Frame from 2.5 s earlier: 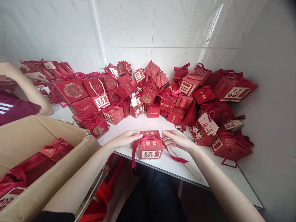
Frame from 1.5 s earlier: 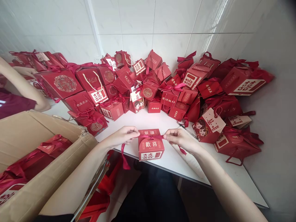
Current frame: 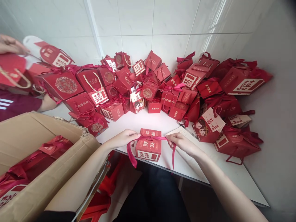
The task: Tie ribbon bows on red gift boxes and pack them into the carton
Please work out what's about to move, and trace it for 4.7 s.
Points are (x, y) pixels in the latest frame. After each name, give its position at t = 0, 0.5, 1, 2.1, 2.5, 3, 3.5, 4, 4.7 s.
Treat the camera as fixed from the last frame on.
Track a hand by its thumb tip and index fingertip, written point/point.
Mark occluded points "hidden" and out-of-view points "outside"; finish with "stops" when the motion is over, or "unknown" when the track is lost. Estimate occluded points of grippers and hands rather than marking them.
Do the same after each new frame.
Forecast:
left hand: (143, 134)/(134, 142) (140, 139)/(134, 146) (137, 143)/(136, 146) (141, 138)/(144, 138) (148, 133)/(151, 135) (152, 127)/(152, 128) (153, 128)/(151, 128) (149, 135)/(149, 137) (152, 130)/(155, 136)
right hand: (164, 135)/(171, 146) (167, 140)/(168, 147) (154, 132)/(151, 135) (154, 133)/(157, 130) (152, 130)/(152, 132) (151, 134)/(149, 135) (152, 134)/(149, 136) (153, 133)/(153, 133) (153, 131)/(153, 133)

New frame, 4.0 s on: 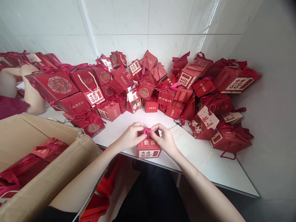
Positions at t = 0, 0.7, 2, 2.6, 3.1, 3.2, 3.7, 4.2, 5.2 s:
left hand: (147, 134)/(147, 136) (149, 129)/(152, 135) (141, 135)/(140, 138) (143, 139)/(141, 144) (140, 136)/(138, 142) (141, 136)/(138, 142) (139, 136)/(134, 143) (144, 140)/(140, 137) (150, 138)/(150, 140)
right hand: (150, 132)/(150, 132) (150, 130)/(151, 132) (161, 136)/(163, 138) (153, 136)/(159, 142) (154, 134)/(161, 143) (154, 135)/(160, 143) (158, 137)/(162, 143) (153, 127)/(154, 131) (163, 137)/(168, 146)

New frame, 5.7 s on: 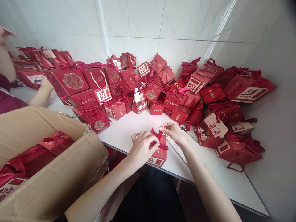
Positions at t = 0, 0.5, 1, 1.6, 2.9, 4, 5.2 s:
left hand: (156, 143)/(157, 145) (156, 142)/(159, 141) (153, 144)/(159, 142) (153, 144)/(158, 142) (155, 142)/(159, 144) (147, 140)/(143, 149) (143, 142)/(147, 140)
right hand: (157, 129)/(161, 129) (164, 145)/(169, 149) (160, 143)/(162, 143) (164, 140)/(159, 135) (172, 141)/(172, 150) (172, 140)/(175, 153) (137, 162)/(130, 177)

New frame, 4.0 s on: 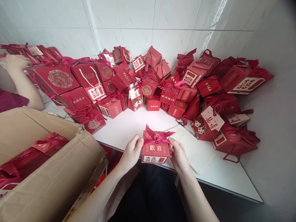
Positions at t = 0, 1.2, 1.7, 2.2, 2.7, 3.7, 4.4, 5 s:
red gift box with satin ribbon: (155, 147) (149, 145) (149, 145) (151, 145) (151, 146) (151, 146) (151, 146) (148, 146)
left hand: (143, 137)/(139, 146) (139, 140)/(143, 136) (145, 133)/(149, 135) (148, 139)/(149, 141) (147, 140)/(149, 142) (147, 140)/(149, 141) (147, 135)/(148, 135) (141, 133)/(136, 140)
right hand: (168, 136)/(172, 149) (132, 160)/(127, 175) (145, 160)/(140, 176) (141, 160)/(136, 177) (135, 165)/(132, 183) (161, 151)/(166, 164) (167, 130)/(167, 139) (152, 128)/(157, 135)

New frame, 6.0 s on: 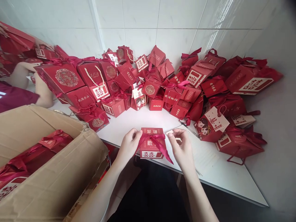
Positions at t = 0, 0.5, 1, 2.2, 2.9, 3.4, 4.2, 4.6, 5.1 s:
red gift box with satin ribbon: (152, 143) (152, 141) (154, 141) (155, 143) (155, 143) (153, 143) (154, 142) (155, 142) (157, 139)
left hand: (142, 130)/(137, 139) (143, 130)/(139, 138) (151, 136)/(153, 137) (152, 137)/(154, 139) (152, 136)/(153, 138) (144, 127)/(140, 132) (142, 132)/(141, 139) (140, 126)/(140, 137) (147, 130)/(145, 135)
right hand: (166, 134)/(168, 134) (149, 150)/(142, 148) (152, 155)/(149, 157) (164, 150)/(167, 164) (169, 161)/(174, 172) (159, 130)/(162, 136) (166, 133)/(168, 140) (179, 134)/(174, 129) (157, 153)/(168, 125)

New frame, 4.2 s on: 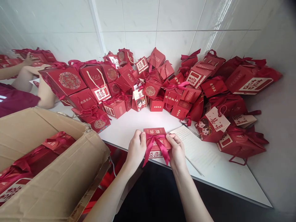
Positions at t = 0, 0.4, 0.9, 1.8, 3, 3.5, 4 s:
red gift box with satin ribbon: (155, 142) (156, 143) (158, 140) (166, 143) (181, 155) (187, 158) (155, 151)
left hand: (144, 133)/(142, 140) (142, 127)/(141, 138) (149, 131)/(147, 136) (173, 165)/(176, 167) (197, 195)/(190, 203) (196, 202)/(192, 206) (65, 184)/(75, 159)
right hand: (167, 134)/(169, 140) (180, 135)/(175, 130) (158, 153)/(169, 125) (163, 159)/(190, 124) (176, 173)/(213, 133) (182, 175)/(219, 134) (165, 144)/(142, 150)

